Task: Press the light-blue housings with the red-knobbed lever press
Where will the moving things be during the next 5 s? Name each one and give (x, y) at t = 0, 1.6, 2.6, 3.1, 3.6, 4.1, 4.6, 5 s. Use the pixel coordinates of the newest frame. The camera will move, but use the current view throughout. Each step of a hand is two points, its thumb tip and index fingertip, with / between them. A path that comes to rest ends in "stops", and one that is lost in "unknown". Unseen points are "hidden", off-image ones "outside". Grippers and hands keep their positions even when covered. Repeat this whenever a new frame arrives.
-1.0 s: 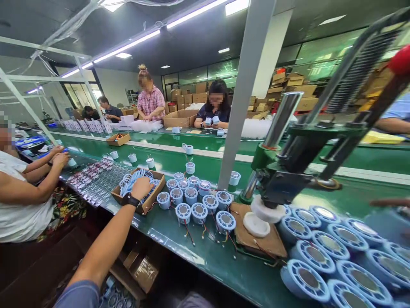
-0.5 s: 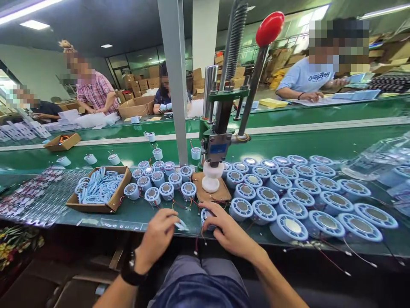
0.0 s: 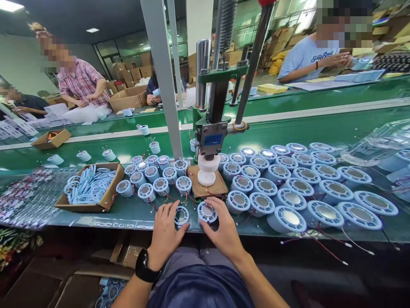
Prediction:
red-knobbed press lever: (252, 64) (250, 61) (255, 51) (249, 67) stops
light-blue wired housing: (207, 212) (203, 173) (205, 174) (172, 200) stops
light-blue wired housing: hidden hidden hidden hidden (258, 136) (209, 217) (220, 221) (220, 221)
light-blue slotted ring: (181, 216) (203, 170) (205, 172) (173, 199) (170, 197) stops
light-blue slotted ring: hidden hidden hidden hidden hidden (115, 175) (192, 217) (192, 218)
left hand: (183, 223)/(179, 201) (210, 175)/(207, 163) (213, 183)/(199, 158) (169, 213)/(176, 198) (109, 172)/(106, 175) (111, 179)/(118, 176) (179, 221)/(191, 209) (195, 225)/(189, 203)
right hand: (204, 218)/(203, 203) outside outside/(259, 19) unknown

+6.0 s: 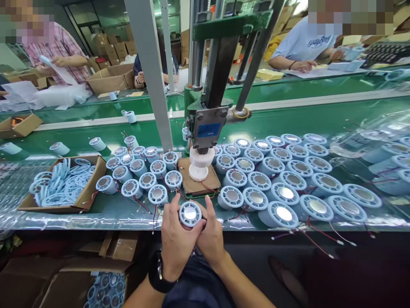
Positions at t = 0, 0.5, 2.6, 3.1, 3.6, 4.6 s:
light-blue wired housing: (190, 216) (191, 214) (172, 207) stops
light-blue wired housing: hidden hidden hidden hidden (266, 180) (200, 212)
light-blue slotted ring: (190, 213) (191, 212) (172, 205) stops
light-blue slotted ring: hidden hidden hidden hidden (57, 172) (118, 214)
left hand: (197, 216)/(179, 195) (194, 222)/(188, 202) (170, 214)/(177, 197) (79, 184)/(85, 179) (66, 171)/(67, 173) (125, 219)/(118, 197)
right hand: (193, 216)/(209, 195) (210, 220)/(195, 190) outside/(268, 7) unknown

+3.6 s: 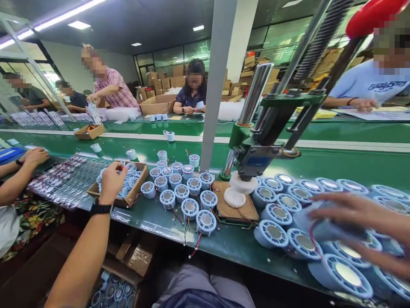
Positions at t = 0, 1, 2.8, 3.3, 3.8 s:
red-knobbed press lever: (327, 90) (327, 90) hidden (312, 88) (329, 211)
light-blue wired housing: (324, 221) (237, 238) (221, 197) (241, 191) (239, 192)
light-blue slotted ring: (122, 169) (155, 216) (222, 196) (243, 188) (240, 190)
left hand: (127, 169)/(127, 171) (160, 223)/(157, 201) (227, 210)/(220, 189) (254, 199)/(246, 182) (243, 202)/(241, 175)
right hand: (330, 215)/(308, 205) (231, 241)/(232, 225) unknown

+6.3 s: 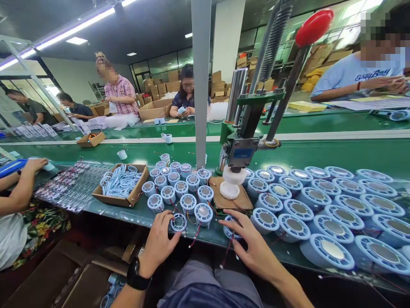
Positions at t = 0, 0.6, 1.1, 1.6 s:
light-blue wired housing: (232, 226) (234, 228) (235, 234) (236, 231)
light-blue slotted ring: (178, 222) (175, 223) (234, 233) (236, 228)
left hand: (176, 229)/(176, 219) (179, 225)/(175, 206) (227, 245)/(250, 220) (235, 240)/(230, 203)
right hand: (233, 235)/(218, 221) (227, 229)/(225, 219) (231, 239)/(233, 213) (232, 241)/(240, 212)

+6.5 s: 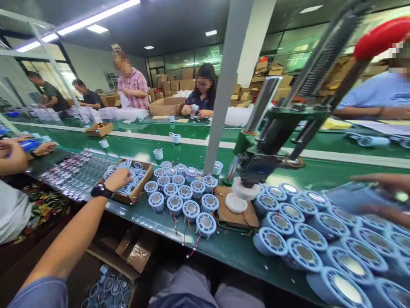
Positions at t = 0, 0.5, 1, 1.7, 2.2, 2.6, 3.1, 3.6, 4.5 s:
red-knobbed press lever: (330, 103) (330, 103) (330, 103) (330, 103) (330, 103) (330, 103) (330, 103) (330, 103) (314, 108)
light-blue wired housing: (352, 198) (247, 247) (243, 244) (244, 248) (243, 250) (242, 248) (243, 247) (242, 246) (240, 196)
light-blue slotted ring: hidden (231, 244) (243, 243) (244, 246) (243, 248) (241, 246) (243, 244) (242, 244) (240, 192)
left hand: (130, 180)/(128, 179) (222, 256)/(233, 254) (232, 247)/(248, 221) (239, 258)/(258, 235) (241, 259)/(245, 230) (240, 257)/(242, 229) (238, 256)/(243, 230) (243, 256)/(242, 230) (253, 203)/(248, 190)
right hand: (352, 221)/(330, 197) (253, 266)/(242, 239) (237, 252)/(234, 236) (239, 254)/(250, 230) (243, 256)/(256, 230) (244, 257)/(248, 228) (243, 256)/(259, 230) (245, 256)/(246, 228) (374, 2)/(332, 39)

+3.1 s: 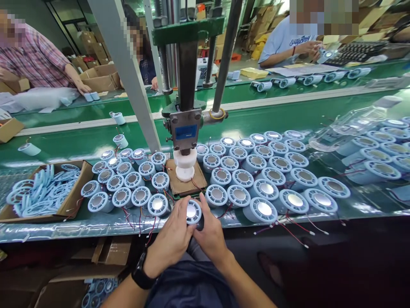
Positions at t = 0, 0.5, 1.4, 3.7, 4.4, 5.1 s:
red-knobbed press lever: (227, 50) (227, 50) (215, 51) (230, 26) stops
light-blue wired housing: (193, 213) (192, 213) (182, 167) (81, 207) stops
light-blue wired housing: hidden hidden hidden (247, 195) (192, 213) (190, 216)
light-blue slotted ring: (192, 211) (192, 211) (181, 163) (80, 206) stops
left hand: (190, 224)/(191, 198) (194, 221)/(191, 198) (192, 171)/(188, 159) (56, 174)/(54, 180) (187, 223)/(198, 209) (184, 226)/(190, 195)
right hand: (195, 220)/(201, 194) (196, 220)/(191, 197) outside (230, 216)/(209, 202) (195, 225)/(193, 199) (193, 226)/(196, 188)

